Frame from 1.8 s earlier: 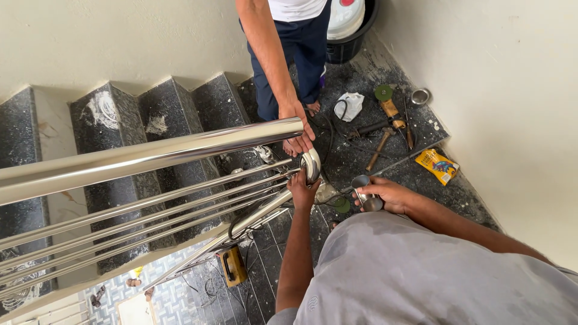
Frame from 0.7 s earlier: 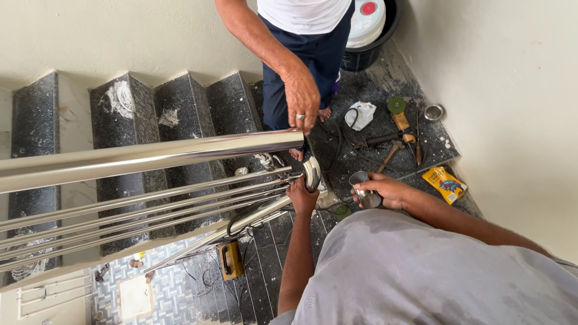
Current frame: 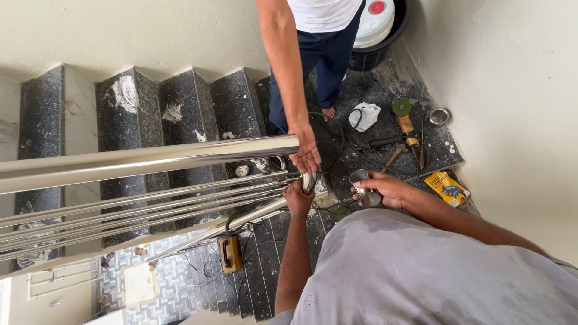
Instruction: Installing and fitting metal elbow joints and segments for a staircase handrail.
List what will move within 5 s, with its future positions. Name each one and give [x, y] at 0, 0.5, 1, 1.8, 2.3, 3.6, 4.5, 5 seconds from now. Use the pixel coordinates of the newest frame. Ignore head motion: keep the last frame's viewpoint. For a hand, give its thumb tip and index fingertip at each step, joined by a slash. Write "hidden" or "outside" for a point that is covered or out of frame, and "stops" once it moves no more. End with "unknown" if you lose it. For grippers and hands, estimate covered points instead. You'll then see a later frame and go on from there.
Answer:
long curved steel elbow joint: [308, 182] [305, 176] [303, 176] [303, 176] [299, 183] [287, 170] [290, 173] [292, 174]
short steel elbow joint: [365, 188] [366, 188] [365, 186] [367, 185] [363, 181] [311, 165] [337, 186] [336, 182]
left hand: [311, 191]/[302, 179] [309, 191]/[299, 180] [308, 192]/[298, 179] [307, 192]/[298, 181] [305, 191]/[295, 183] [292, 187]/[283, 176] [296, 187]/[283, 176] [298, 189]/[285, 176]
right hand: [358, 183]/[353, 180] [360, 183]/[356, 180] [360, 181]/[355, 177] [361, 179]/[356, 178] [361, 176]/[355, 170] [311, 163]/[301, 158] [337, 191]/[328, 174] [332, 176]/[322, 176]

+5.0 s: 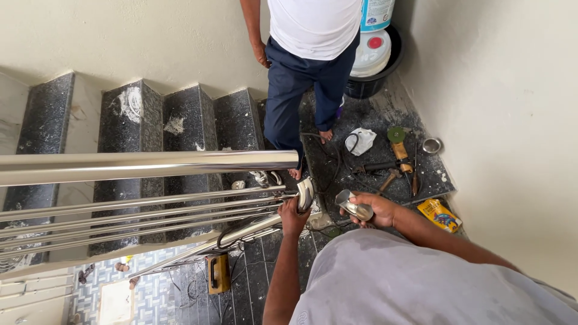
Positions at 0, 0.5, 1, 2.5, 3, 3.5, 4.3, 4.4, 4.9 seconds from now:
long curved steel elbow joint: [305, 194] [312, 196] [371, 204] [306, 228] [309, 223] [325, 210] [299, 198] stops
short steel elbow joint: [355, 206] [376, 208] [476, 91] [451, 186] [415, 199] [444, 150] [376, 206] stops
left hand: [311, 210]/[298, 196] [317, 213]/[306, 200] [365, 232]/[360, 206] [313, 226]/[318, 224] [321, 221]/[326, 226] [342, 227]/[338, 219] [310, 210]/[295, 203] stops
right hand: [351, 199]/[340, 198] [385, 216]/[356, 178] [439, 118]/[430, 113] [461, 173]/[451, 172] [411, 186]/[410, 190] [445, 147]/[439, 145] [370, 206]/[367, 204] [371, 206]/[368, 204] [371, 209]/[367, 208]

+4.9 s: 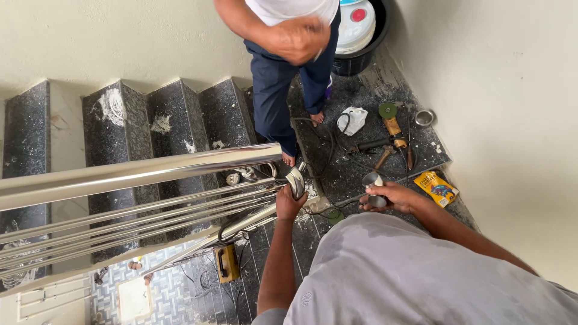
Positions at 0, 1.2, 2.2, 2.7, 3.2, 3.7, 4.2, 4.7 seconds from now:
long curved steel elbow joint: [295, 182] [309, 186] [298, 174] [300, 174] [286, 168] [293, 184] [299, 185] [298, 182]
short steel elbow joint: [375, 190] [365, 190] [353, 185] [354, 172] [357, 151] [358, 170] [366, 153] [359, 143]
left hand: [308, 193]/[292, 190] [314, 199]/[302, 187] [307, 187]/[293, 178] [309, 190]/[296, 180] [302, 184]/[290, 170] [302, 197]/[289, 186] stops
right hand: [368, 189]/[365, 190] [360, 188]/[357, 185] [356, 178]/[341, 175] [358, 189]/[349, 159] [355, 168]/[365, 134] [346, 172]/[361, 161] [354, 158]/[365, 141] [355, 162]/[355, 134]

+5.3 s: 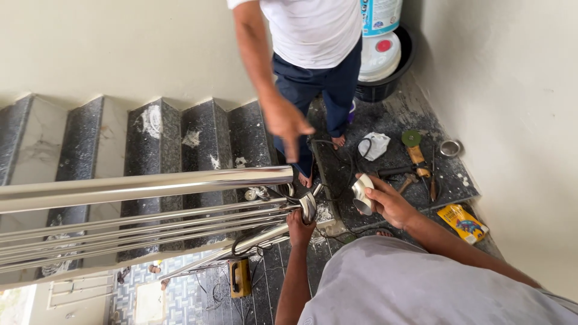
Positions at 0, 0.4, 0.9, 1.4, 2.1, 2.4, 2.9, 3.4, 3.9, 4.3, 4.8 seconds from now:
long curved steel elbow joint: [308, 207] [307, 208] [308, 206] [309, 208] [311, 206] [318, 206] [313, 207] [313, 204] [310, 207] [340, 224] [312, 252]
short steel elbow joint: [364, 194] [376, 191] [373, 196] [373, 198] [341, 189] [328, 189] [331, 196] [362, 225] [363, 230] [304, 169] [308, 168]
left hand: [313, 221]/[301, 208] [312, 222]/[302, 210] [310, 222]/[302, 214] [309, 222]/[302, 214] [312, 221]/[305, 213] [321, 225]/[311, 212] [317, 220]/[307, 208] [314, 221]/[304, 208] [314, 224]/[305, 213] [338, 246]/[329, 230] [323, 268]/[312, 261]
right hand: [367, 189]/[357, 177] [379, 177]/[357, 181] [375, 182]/[356, 186] [375, 184]/[356, 187] [340, 177]/[323, 169] [323, 178]/[309, 170] [330, 186]/[317, 183] [356, 237]/[354, 222] [355, 233]/[349, 221] [302, 168]/[294, 159] [301, 167]/[293, 156]

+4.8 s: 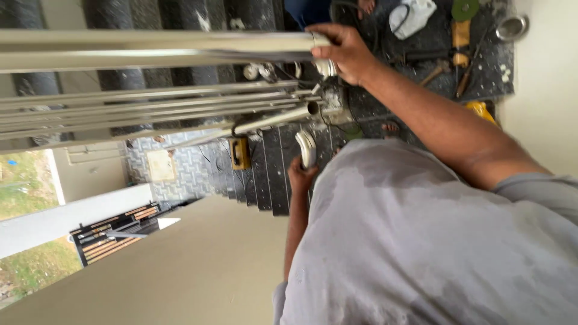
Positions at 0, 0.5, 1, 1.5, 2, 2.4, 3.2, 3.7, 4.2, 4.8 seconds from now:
long curved steel elbow joint: [307, 149] [300, 137] [135, 89] [149, 102] [163, 133] [162, 151] [50, 111] hidden hidden [239, 184]
short steel elbow joint: [324, 54] [320, 59] [326, 65] [318, 73] [317, 71] [318, 73] [341, 74] [341, 42] [330, 66] [329, 58]
left hand: [316, 165]/[306, 157] [328, 152]/[320, 135] [192, 101]/[157, 70] [196, 113]/[159, 74] [207, 131]/[165, 108] [200, 147]/[155, 132] [92, 75]/[43, 86] outside [76, 133]/[39, 116] [283, 212]/[281, 185]
right hand: [315, 52]/[306, 32] [314, 57]/[305, 39] [319, 62]/[308, 45] [309, 69]/[301, 55] [308, 67]/[302, 50] [308, 68]/[302, 52] [342, 57]/[324, 43] [333, 34]/[322, 25] [321, 63]/[312, 45] [318, 54]/[309, 37]

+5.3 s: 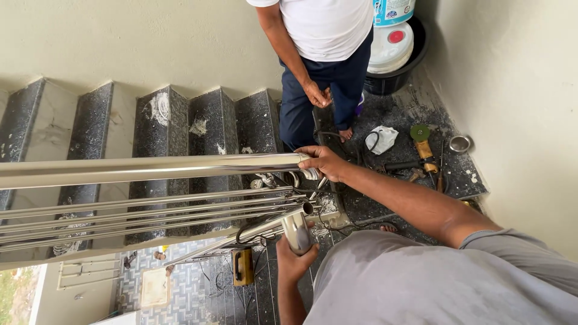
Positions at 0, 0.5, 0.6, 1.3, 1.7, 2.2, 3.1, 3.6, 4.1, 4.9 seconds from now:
long curved steel elbow joint: [297, 232] [308, 233] [312, 234] [315, 233] [315, 234] [315, 231] [311, 230] [237, 195] [306, 192] [249, 225]
short steel elbow joint: [311, 167] [309, 168] [309, 169] [308, 169] [308, 169] [309, 172] [310, 166] [375, 114] [413, 151] [357, 191]
left hand: [316, 247]/[310, 226] [320, 247]/[310, 235] [323, 247]/[312, 237] [326, 247]/[316, 238] [326, 247]/[316, 238] [325, 246]/[315, 236] [323, 246]/[311, 231] [251, 213]/[248, 181] [312, 212]/[319, 188] [276, 214]/[263, 209]
right hand: [301, 164]/[294, 155] [301, 165]/[294, 155] [300, 165]/[294, 155] [300, 168]/[294, 155] [300, 168]/[295, 153] [299, 168]/[297, 151] [303, 163]/[297, 153] [390, 127]/[357, 104] [429, 139]/[397, 140] [356, 199]/[347, 178]

